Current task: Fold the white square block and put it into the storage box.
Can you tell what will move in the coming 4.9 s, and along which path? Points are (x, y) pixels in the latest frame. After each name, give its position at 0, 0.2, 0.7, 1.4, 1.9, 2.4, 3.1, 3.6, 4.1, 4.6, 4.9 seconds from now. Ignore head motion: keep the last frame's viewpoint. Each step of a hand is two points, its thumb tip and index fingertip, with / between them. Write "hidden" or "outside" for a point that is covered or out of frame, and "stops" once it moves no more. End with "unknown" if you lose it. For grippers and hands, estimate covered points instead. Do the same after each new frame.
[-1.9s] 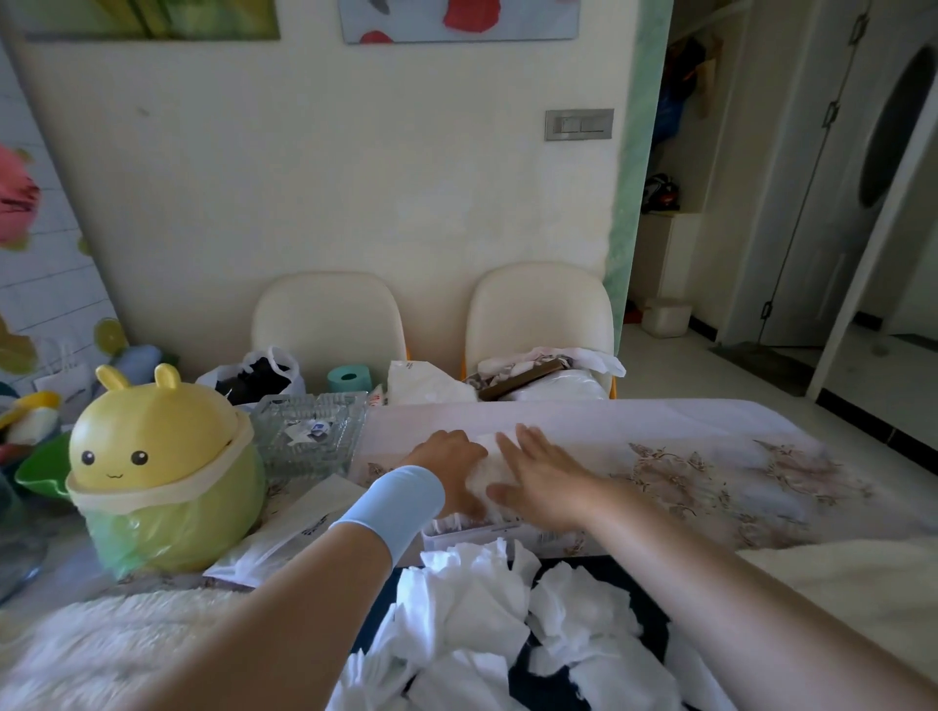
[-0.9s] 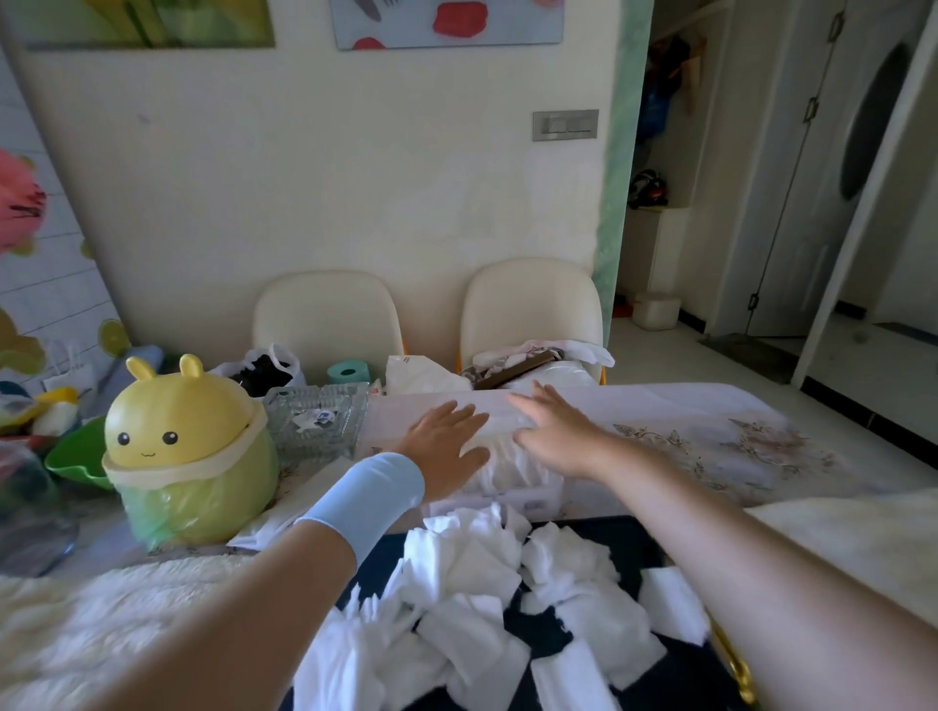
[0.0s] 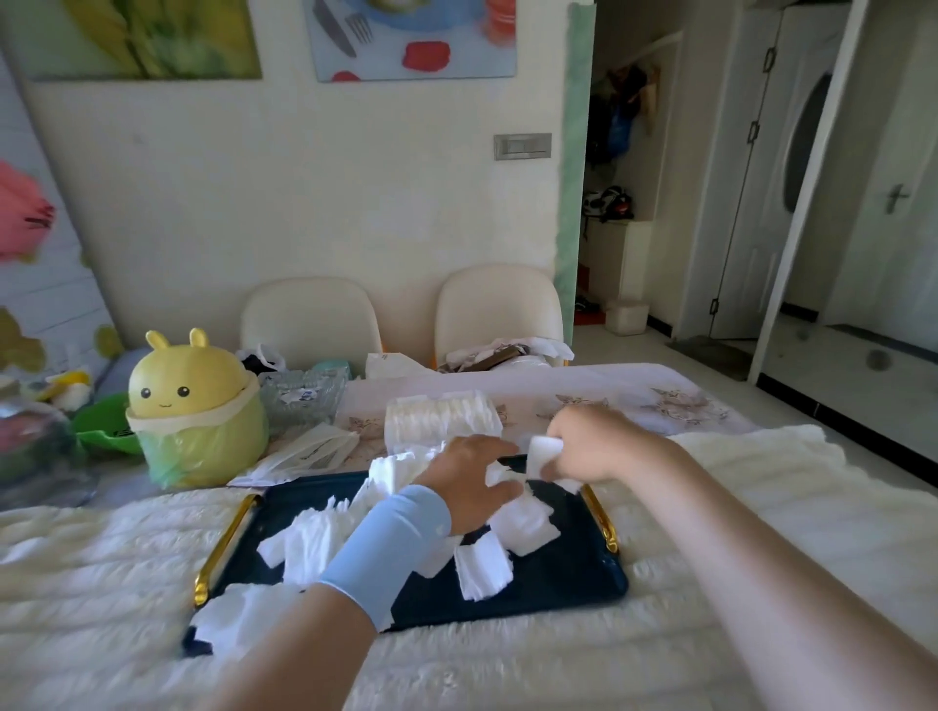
white square cotton pad: (544, 456) (502, 425) (436, 471) (403, 487) (386, 477) (410, 489) (385, 482) (374, 484) (338, 491) stops
white square cotton pad: (484, 566) (484, 566) (484, 566) (493, 576) (434, 488) (428, 475) (391, 477) (386, 477) (347, 484) hidden hidden
white square cotton pad: hidden (367, 605) (367, 605) (367, 605) (367, 605) (367, 605) (367, 605) (367, 605) (367, 605) (369, 608) (387, 502)
left hand: (520, 477)/(518, 440) (506, 425)/(498, 435) (435, 473)/(438, 468) (392, 476)/(400, 479) (406, 482)/(424, 487) (408, 477)/(423, 481) (358, 472)/(381, 480) (355, 477)/(378, 480) (341, 502)/(346, 482) (320, 487)/(328, 475) (318, 477)/(324, 479)
right hand: (535, 472)/(564, 465) (492, 424)/(503, 436) (434, 451)/(443, 448) (474, 574)/(465, 551) (425, 486)/(414, 443) (414, 467)/(411, 429) (390, 464)/(408, 458) (377, 468)/(393, 455) (372, 474)/(378, 457) (362, 607)/(361, 597) (387, 511)/(382, 508)

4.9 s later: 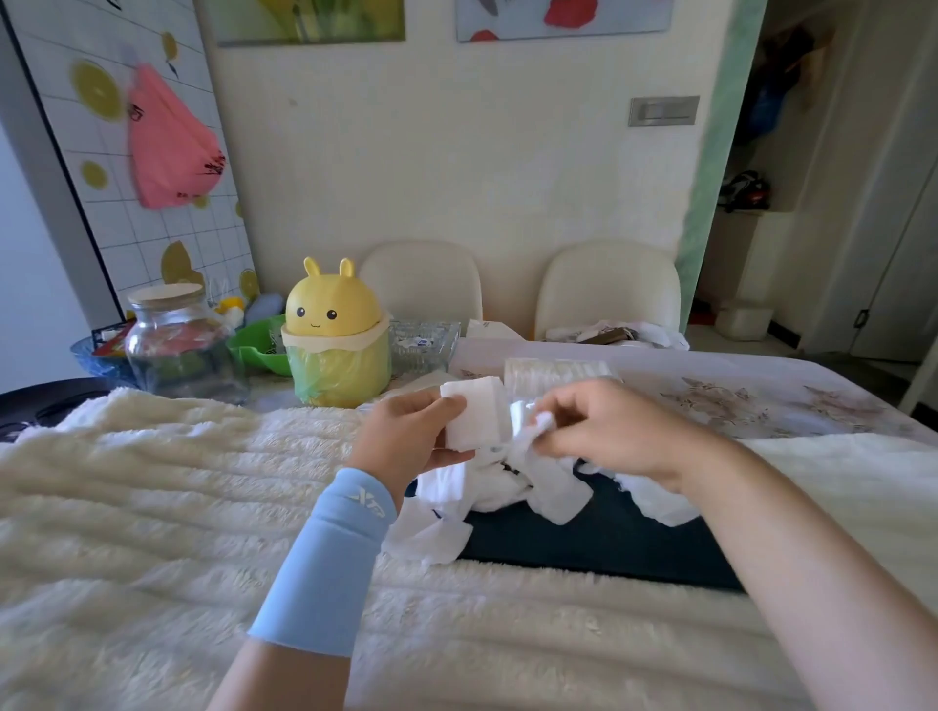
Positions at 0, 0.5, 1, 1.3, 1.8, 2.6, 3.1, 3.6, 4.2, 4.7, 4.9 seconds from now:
white square cotton pad: (475, 412) (508, 425) (520, 422) (488, 420) (413, 397) (478, 405) (493, 408) (498, 414) (557, 348) (531, 364) (531, 371)
white square cotton pad: (528, 437) (518, 425) (521, 422) (488, 420) hidden hidden hidden hidden hidden hidden hidden
white square cotton pad: (410, 528) (410, 528) (410, 528) (410, 528) (382, 513) (496, 406) (499, 402) (496, 413) hidden hidden hidden
left hand: (461, 401)/(466, 404) (496, 410)/(515, 416) (500, 391)/(517, 409) (484, 437)/(488, 407) (415, 415)/(410, 395) (490, 403)/(483, 395) (476, 398)/(482, 408) (502, 425)/(502, 408) (528, 360)/(519, 336) (499, 380)/(508, 373) (496, 385)/(513, 369)
right hand: (531, 443)/(527, 439) (512, 433)/(522, 411) (512, 416)/(523, 387) (492, 407)/(494, 400) (410, 489)/(427, 503) (492, 383)/(500, 360) (497, 389)/(499, 369) (493, 390)/(503, 359) (565, 335)/(564, 337) (530, 351)/(536, 354) (546, 380)/(555, 377)

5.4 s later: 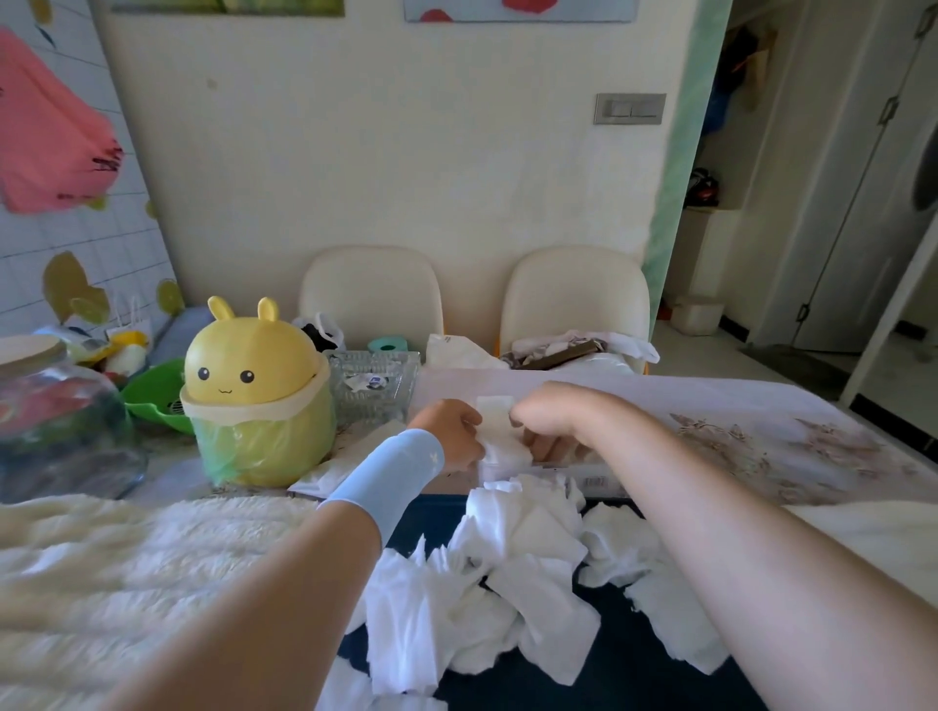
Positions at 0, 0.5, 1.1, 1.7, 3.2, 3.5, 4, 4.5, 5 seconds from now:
white square cotton pad: (533, 525) (533, 525) (518, 520) (562, 512) (516, 554) (502, 544) (460, 519) (454, 519) (484, 521)
white square cotton pad: hidden hidden hidden hidden hidden hidden (520, 562) (539, 562) (500, 520)
left hand: (473, 449)/(479, 427) (496, 452)/(498, 441) (508, 509)/(512, 481) (552, 501)/(542, 470) (525, 556)/(518, 538) (498, 555)/(504, 531) (446, 510)/(455, 521) (439, 505)/(446, 519) (463, 514)/(487, 512)
right hand: (518, 426)/(523, 448) (524, 457)/(517, 460) (555, 536)/(514, 498) (565, 472)/(561, 471) (493, 526)/(495, 491) (518, 518)/(511, 518) (527, 614)/(534, 578) (533, 548)/(547, 534) (492, 520)/(507, 507)

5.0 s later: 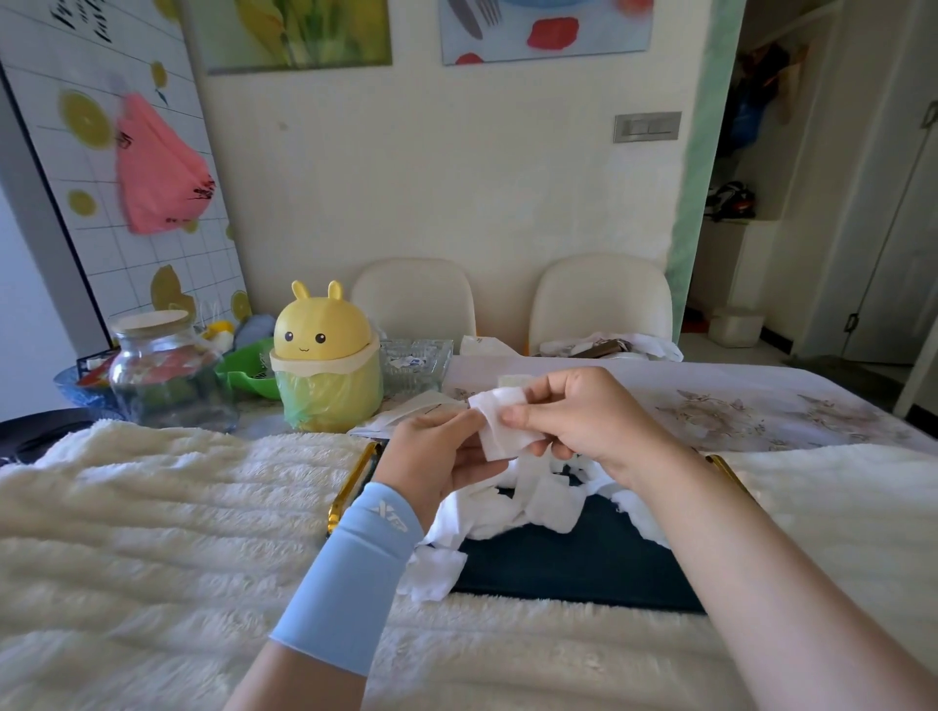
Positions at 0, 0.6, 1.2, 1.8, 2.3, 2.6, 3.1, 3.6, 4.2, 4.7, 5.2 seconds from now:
white square cotton pad: (495, 422) (497, 427) (477, 419) (508, 432) (508, 445) (476, 420) (475, 422) (498, 419) (461, 409) (437, 408) (459, 419)
white square cotton pad: (554, 503) (554, 503) (544, 469) (517, 425) (509, 445) hidden hidden hidden hidden hidden hidden
white square cotton pad: hidden hidden hidden (545, 493) (545, 493) (529, 488) (540, 455) (507, 418) (461, 410) hidden hidden
white square cotton pad: hidden hidden hidden hidden hidden hidden hidden (524, 459) (524, 459) (507, 417) (498, 400)
left hand: (480, 416)/(498, 420) (491, 438)/(499, 430) (466, 417)/(472, 413) (499, 403)/(522, 418) (502, 442)/(507, 434) (470, 423)/(472, 420) (463, 412)/(469, 419) (486, 409)/(505, 412) (459, 421)/(459, 405) (429, 408)/(433, 407) (461, 411)/(468, 412)
right hand: (500, 417)/(512, 411) (527, 407)/(528, 412) (539, 460)/(552, 461) (509, 416)/(509, 381) (509, 405)/(514, 413) (541, 489)/(537, 477) (528, 443)/(537, 426) (490, 409)/(512, 406) (518, 391)/(545, 428) (524, 419)/(524, 407) (505, 399)/(499, 397)

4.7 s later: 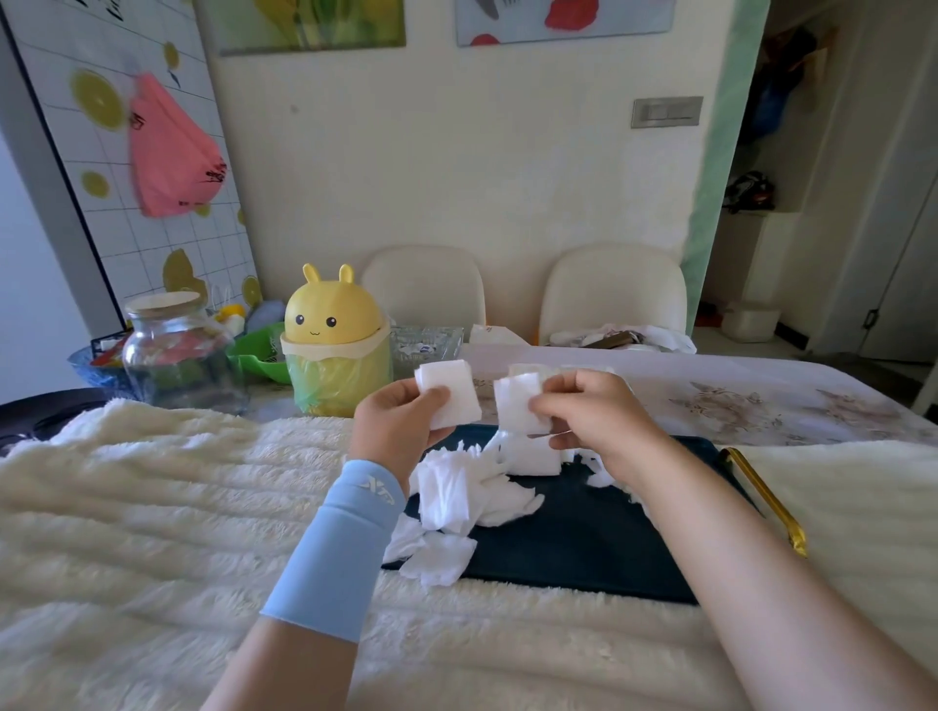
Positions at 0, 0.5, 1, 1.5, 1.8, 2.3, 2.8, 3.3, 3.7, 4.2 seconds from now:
white square cotton pad: (448, 393) (470, 404) (496, 396) (490, 401) (456, 393) (464, 398) (453, 392) (471, 400) (501, 403) (514, 415)
white square cotton pad: (520, 403) (513, 384) (498, 394) (489, 401) hidden hidden hidden hidden hidden hidden
white square cotton pad: (532, 456) (532, 456) (532, 456) (532, 456) (524, 448) (520, 451) (527, 454) (556, 417) (511, 401) (514, 415)
left hand: (440, 392)/(445, 391) (473, 396)/(480, 397) (470, 366)/(499, 387) (492, 416)/(491, 402) (460, 408)/(456, 394) (469, 411)/(464, 395) (450, 397)/(452, 392) (465, 396)/(469, 396) (490, 401)/(506, 407) (514, 431)/(515, 411)
right hand: (536, 406)/(537, 394) (519, 384)/(513, 383) (504, 387)/(511, 387) (520, 385)/(506, 381) (534, 437)/(508, 414) (521, 433)/(512, 426) (529, 454)/(528, 421) (552, 417)/(556, 409) (505, 403)/(510, 387) (521, 397)/(512, 381)

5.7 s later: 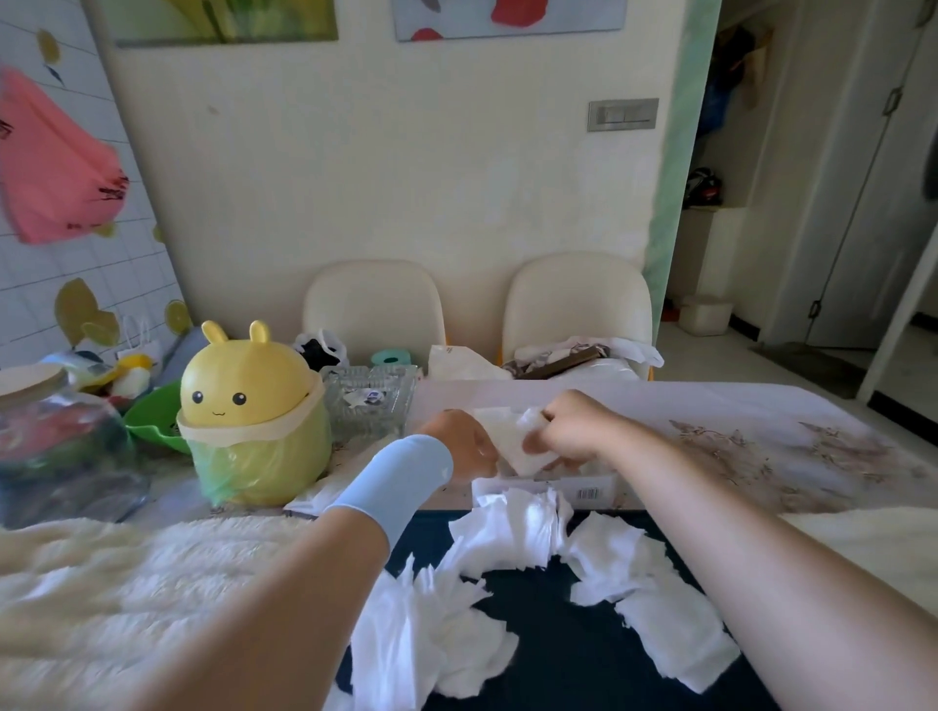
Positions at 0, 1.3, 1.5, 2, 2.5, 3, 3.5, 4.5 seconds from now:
white square cotton pad: (484, 540) (484, 540) (484, 540) (484, 540) (483, 552) (464, 501) (454, 555) (425, 647)
left hand: (493, 466)/(492, 460) (512, 465)/(503, 414) (510, 478)/(495, 431) (496, 448)/(500, 417) (437, 509)/(443, 520) (478, 498)/(460, 507) (434, 549)/(441, 549) (408, 578)/(428, 596)
right hand: (525, 451)/(534, 446) (530, 437)/(522, 439) (530, 441)/(530, 408) (538, 429)/(529, 405) (475, 517)/(468, 513) (481, 470)/(476, 456) (459, 507)/(458, 500) (395, 603)/(398, 585)

